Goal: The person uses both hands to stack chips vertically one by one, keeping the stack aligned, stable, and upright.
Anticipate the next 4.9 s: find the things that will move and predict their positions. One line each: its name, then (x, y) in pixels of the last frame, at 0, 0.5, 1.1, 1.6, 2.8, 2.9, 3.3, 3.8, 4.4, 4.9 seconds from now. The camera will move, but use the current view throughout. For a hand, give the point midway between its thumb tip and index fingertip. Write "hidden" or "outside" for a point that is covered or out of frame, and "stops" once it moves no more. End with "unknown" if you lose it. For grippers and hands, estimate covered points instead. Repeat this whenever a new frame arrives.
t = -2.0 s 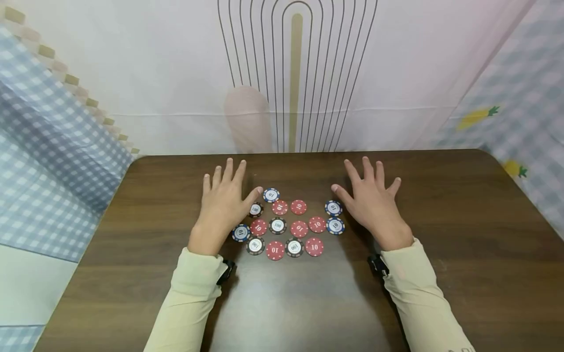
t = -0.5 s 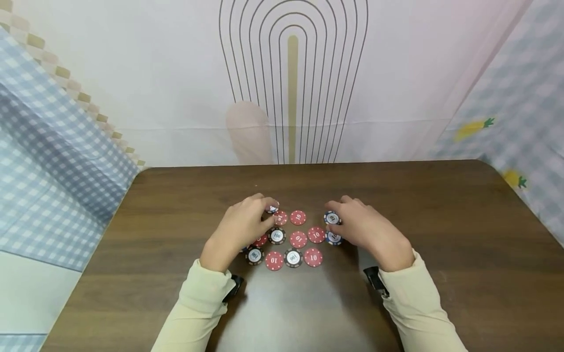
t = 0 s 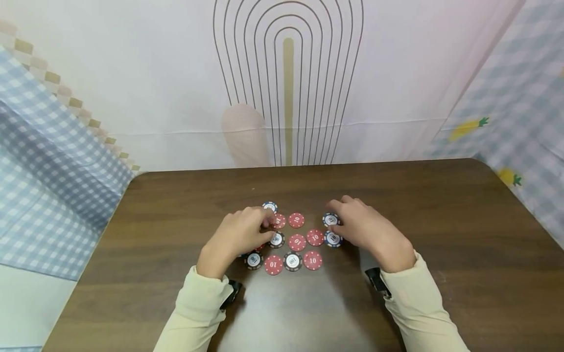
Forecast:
red poker chip: (316, 238) (316, 238) (316, 238) (316, 238) (315, 236) (315, 236) (315, 235) (315, 234) (303, 236) (297, 238)
left hand: (277, 228) (280, 238) (297, 241) (296, 240) (298, 236) (298, 237) (297, 236) (297, 236) (296, 235) (293, 239)
right hand: (329, 218) (322, 224) (318, 230) (318, 230) (315, 235) (315, 235) (316, 236) (317, 234) (307, 234) (302, 236)

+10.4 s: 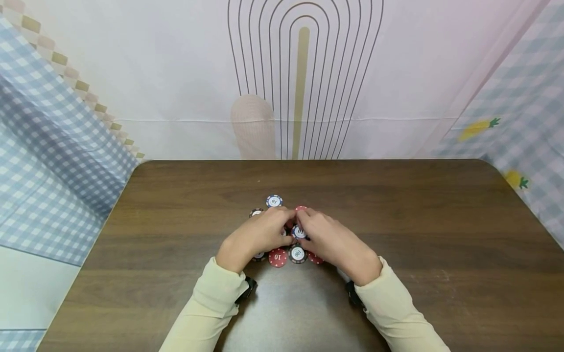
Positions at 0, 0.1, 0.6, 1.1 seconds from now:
right hand: (302, 230) (302, 229) (305, 227) (314, 225)

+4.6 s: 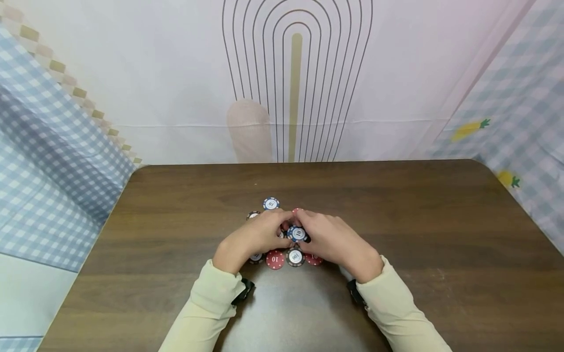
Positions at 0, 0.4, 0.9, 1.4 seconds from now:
right hand: (301, 233) (299, 233) (300, 233) (316, 250)

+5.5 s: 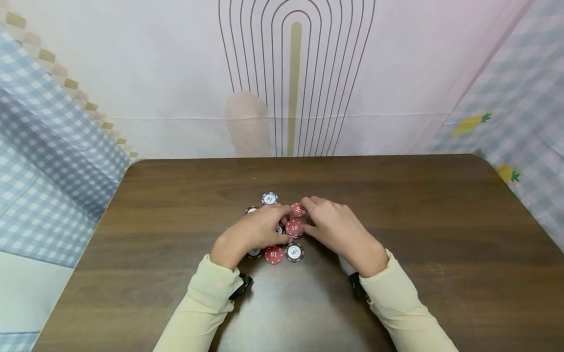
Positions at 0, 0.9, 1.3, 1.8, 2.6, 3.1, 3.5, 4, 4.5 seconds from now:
red poker chip: (298, 210) (298, 210) (301, 210) (306, 215) (311, 221) (309, 224) (302, 222) (294, 227) (293, 228)
right hand: (303, 219) (304, 211) (304, 215) (310, 216) (318, 226) (314, 229) (308, 225) (301, 225) (297, 223)

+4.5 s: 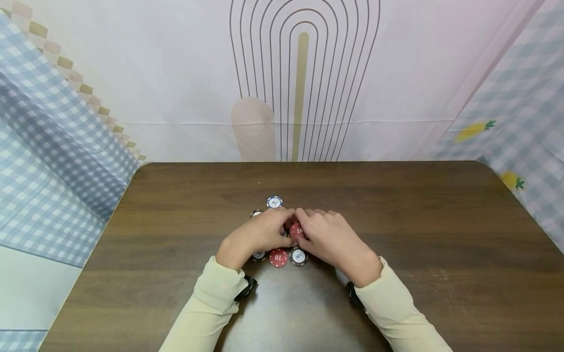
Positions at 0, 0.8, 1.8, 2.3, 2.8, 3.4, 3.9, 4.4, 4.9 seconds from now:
black and white poker chip: (299, 257) (299, 257) (299, 257) (299, 257) (294, 260) (293, 264) (296, 252) (302, 227) (304, 223)
right hand: (302, 227) (302, 229) (308, 247) (303, 252) (297, 255) (298, 263) (303, 252) (311, 234) (309, 227)

